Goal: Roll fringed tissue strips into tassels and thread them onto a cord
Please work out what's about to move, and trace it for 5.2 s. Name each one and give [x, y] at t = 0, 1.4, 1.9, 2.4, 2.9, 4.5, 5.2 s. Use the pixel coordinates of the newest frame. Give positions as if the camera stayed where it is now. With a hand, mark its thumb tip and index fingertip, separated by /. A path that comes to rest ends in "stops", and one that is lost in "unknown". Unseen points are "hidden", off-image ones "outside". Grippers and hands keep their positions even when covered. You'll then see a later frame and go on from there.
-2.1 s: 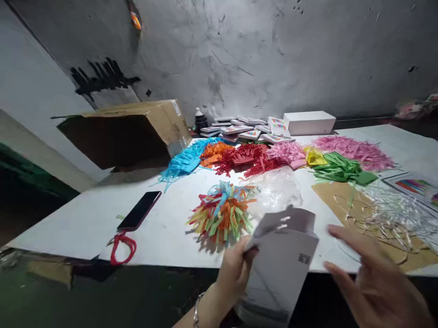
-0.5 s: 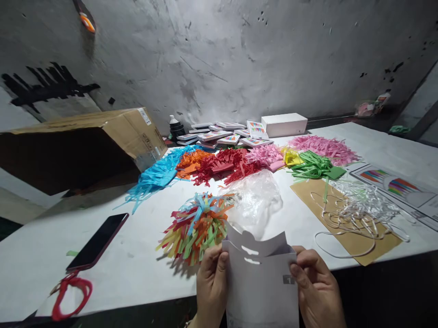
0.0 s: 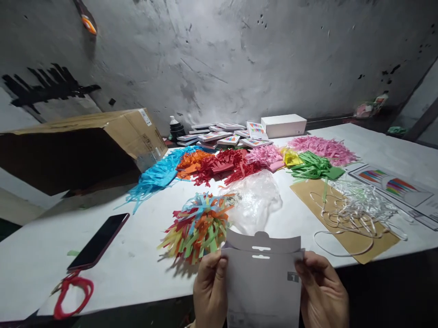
white printed packaging box: [263, 290] [258, 295] [263, 294] [261, 295] [261, 295] [269, 296] [265, 281]
left hand: [222, 263]/[224, 258] [218, 261]/[217, 256] [222, 267]/[222, 260] [221, 264]/[219, 258] [222, 261]/[221, 256] [281, 244]/[287, 245] [228, 265]/[225, 257]
right hand: [295, 264]/[304, 263] [292, 281]/[296, 269] [285, 268]/[286, 253] [293, 276]/[302, 265] [293, 275]/[300, 269] [298, 273]/[298, 274] unknown

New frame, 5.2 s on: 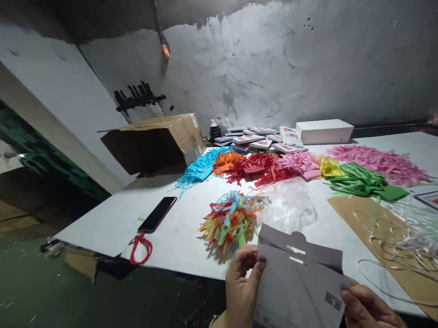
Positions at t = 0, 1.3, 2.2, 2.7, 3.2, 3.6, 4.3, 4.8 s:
white printed packaging box: [298, 287] [296, 294] [301, 296] [307, 288] [297, 289] [295, 286] [291, 289] [294, 296]
left hand: [261, 260]/[258, 252] [262, 263]/[251, 269] [264, 262]/[259, 253] [267, 264]/[272, 277] [264, 249]/[265, 270] [264, 241]/[267, 255] [260, 248]/[264, 250] [264, 249]/[275, 242]

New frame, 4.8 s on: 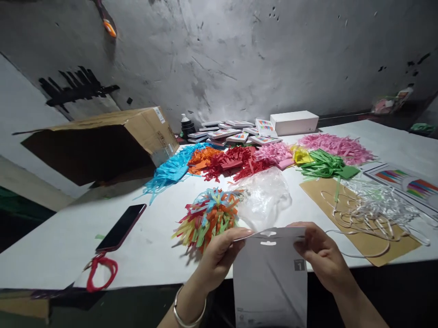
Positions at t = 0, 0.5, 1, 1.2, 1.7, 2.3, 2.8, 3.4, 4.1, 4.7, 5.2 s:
white printed packaging box: [270, 282] [275, 291] [275, 293] [275, 289] [275, 288] [275, 288] [277, 286] [277, 286] [277, 291] [272, 288] [271, 288]
left hand: [241, 244]/[251, 234] [249, 259]/[253, 260] [253, 256]/[263, 242] [257, 252]/[260, 233] [258, 243]/[260, 229] [257, 244]/[262, 231] [259, 240]/[260, 227] [250, 229]/[256, 228] [249, 236]/[258, 240] [245, 232]/[247, 250] [245, 235]/[241, 262]
right hand: [296, 243]/[290, 230] [295, 251]/[285, 251] [276, 250]/[266, 238] [275, 245]/[266, 236] [277, 243]/[262, 233] [278, 241]/[272, 239] [274, 247]/[288, 246] [288, 231]/[287, 244] [295, 242]/[283, 249] [295, 244]/[302, 270] [296, 248]/[284, 250]

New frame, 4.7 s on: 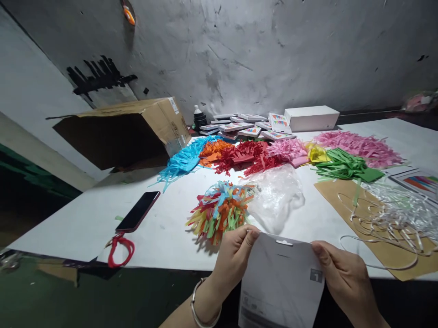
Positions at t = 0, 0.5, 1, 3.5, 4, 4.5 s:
white printed packaging box: [281, 287] [281, 286] [267, 245] [271, 209] stops
tan sticker sheet: [378, 228] [378, 228] [378, 228] [334, 227] [334, 224] [338, 226]
left hand: [260, 229]/[259, 247] [261, 232]/[253, 258] [251, 187]/[250, 196] [324, 259]/[333, 233] [353, 283]/[348, 240] [361, 269]/[361, 250]
right hand: [313, 246]/[317, 274] [314, 252]/[299, 251] [367, 245]/[361, 231] unknown

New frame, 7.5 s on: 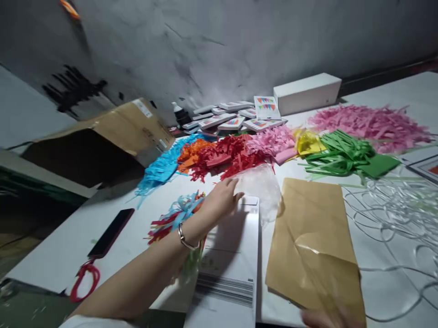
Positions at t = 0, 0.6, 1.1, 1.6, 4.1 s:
white printed packaging box: [229, 264] [223, 279] outside outside [124, 274]
left hand: [245, 193]/[246, 183] [227, 221]/[232, 215] [158, 308]/[190, 290] outside/[176, 324] [147, 296]/[151, 260]

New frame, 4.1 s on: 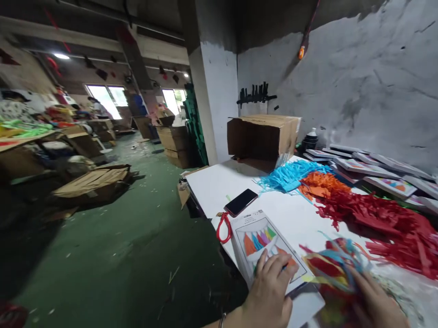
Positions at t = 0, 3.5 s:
white printed packaging box: [268, 255] outside
left hand: [289, 304]/[300, 271] outside

